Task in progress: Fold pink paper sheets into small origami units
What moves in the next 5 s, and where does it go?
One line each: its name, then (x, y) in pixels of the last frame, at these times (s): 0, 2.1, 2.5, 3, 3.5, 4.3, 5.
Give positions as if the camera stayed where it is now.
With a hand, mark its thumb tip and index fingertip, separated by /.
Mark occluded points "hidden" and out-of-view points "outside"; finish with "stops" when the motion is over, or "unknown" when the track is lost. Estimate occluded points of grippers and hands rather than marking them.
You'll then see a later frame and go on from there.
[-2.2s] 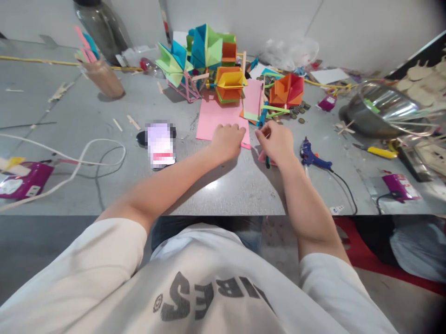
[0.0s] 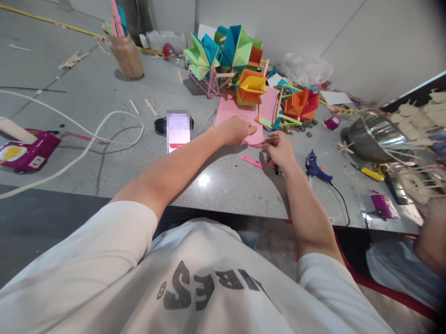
right hand: (261, 145)/(266, 137) (261, 147)/(255, 145) stops

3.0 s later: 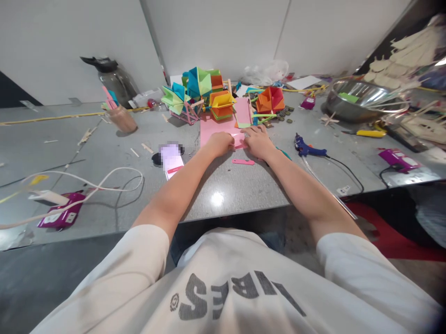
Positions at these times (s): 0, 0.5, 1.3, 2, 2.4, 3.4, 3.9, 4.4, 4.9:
pink paper sheet: (222, 131) (223, 130) (223, 129) (224, 133) (223, 137) (218, 201) (224, 179) (247, 198) (241, 184)
left hand: (233, 147)/(232, 146) (232, 146)/(232, 141) (228, 146)/(229, 146) (226, 143)/(229, 143) (200, 146)/(202, 150) (209, 213)/(215, 200) (211, 175)/(211, 162) unknown
right hand: (247, 143)/(241, 146) (247, 143)/(244, 147) (244, 145)/(244, 146) (244, 146)/(243, 147) (246, 145)/(247, 148) (246, 195)/(240, 197) (234, 180)/(240, 179) (227, 169)/(233, 172) (238, 154)/(247, 157)

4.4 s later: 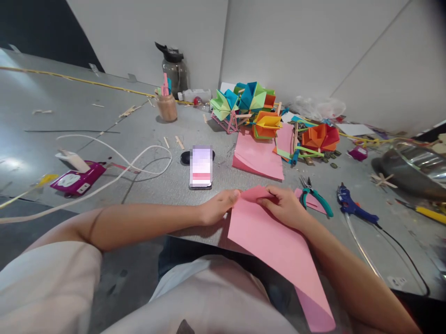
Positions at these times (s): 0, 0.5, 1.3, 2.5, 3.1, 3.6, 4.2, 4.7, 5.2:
pink paper sheet: (274, 243) (273, 225) (256, 202) (249, 204) (250, 204) (250, 204) (250, 204) (250, 204) (247, 215)
right hand: (258, 198)/(262, 203) (275, 186)/(285, 193) unknown

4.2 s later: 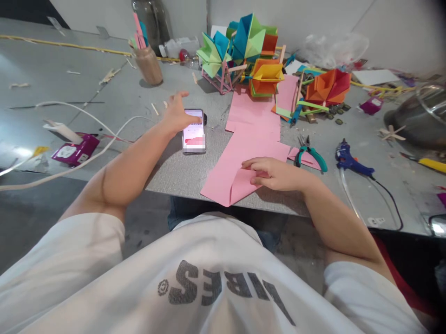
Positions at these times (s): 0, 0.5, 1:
pink paper sheet: (244, 164) (244, 164) (242, 175)
left hand: (198, 122)/(187, 97) (201, 114)/(199, 94) (213, 199)/(222, 195)
right hand: (251, 181)/(245, 179) (251, 183)/(249, 184) (250, 166)/(253, 170)

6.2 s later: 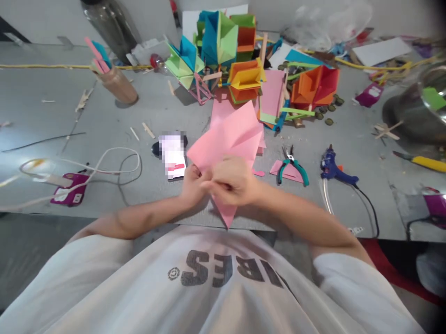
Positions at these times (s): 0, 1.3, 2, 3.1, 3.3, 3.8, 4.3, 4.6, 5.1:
pink paper sheet: (227, 150) (236, 159) (237, 167) (235, 194) (230, 189) (229, 193) stops
left hand: (220, 169)/(211, 178) (217, 161)/(224, 169) (223, 165)/(227, 171) (223, 204)/(227, 189) (220, 198)/(223, 184) (224, 194)/(222, 184) (224, 202)/(225, 180) (225, 199)/(225, 181) (228, 196)/(231, 179)
right hand: (201, 183)/(220, 195) (267, 145)/(251, 162) (244, 159)/(251, 152) (230, 178)/(230, 166) (230, 189)/(226, 170) (231, 190)/(224, 174) (242, 207)/(235, 184) (249, 210)/(244, 188) (247, 211)/(241, 191)

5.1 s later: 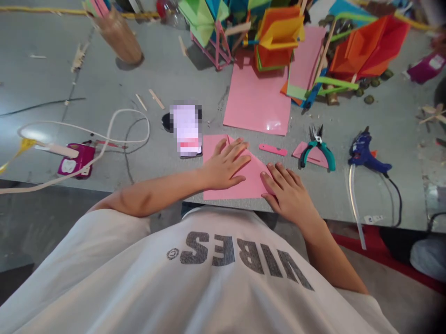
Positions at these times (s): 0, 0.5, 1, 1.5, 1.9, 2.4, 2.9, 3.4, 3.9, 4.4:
left hand: (243, 179)/(248, 161) (243, 182)/(256, 162) (245, 187)/(256, 164) (244, 188)/(259, 168) (245, 185)/(259, 171) (246, 194)/(261, 177) (242, 201)/(263, 178) (243, 197)/(263, 178) (243, 201)/(261, 182) (244, 199)/(260, 183)
right hand: (263, 195)/(259, 174) (265, 194)/(265, 170) (268, 197)/(264, 178) (268, 196)/(265, 179) (268, 194)/(265, 180) (268, 194)/(270, 177) (267, 194)/(271, 177) (281, 187)/(282, 175) (279, 186)/(277, 180) (277, 187)/(277, 185)

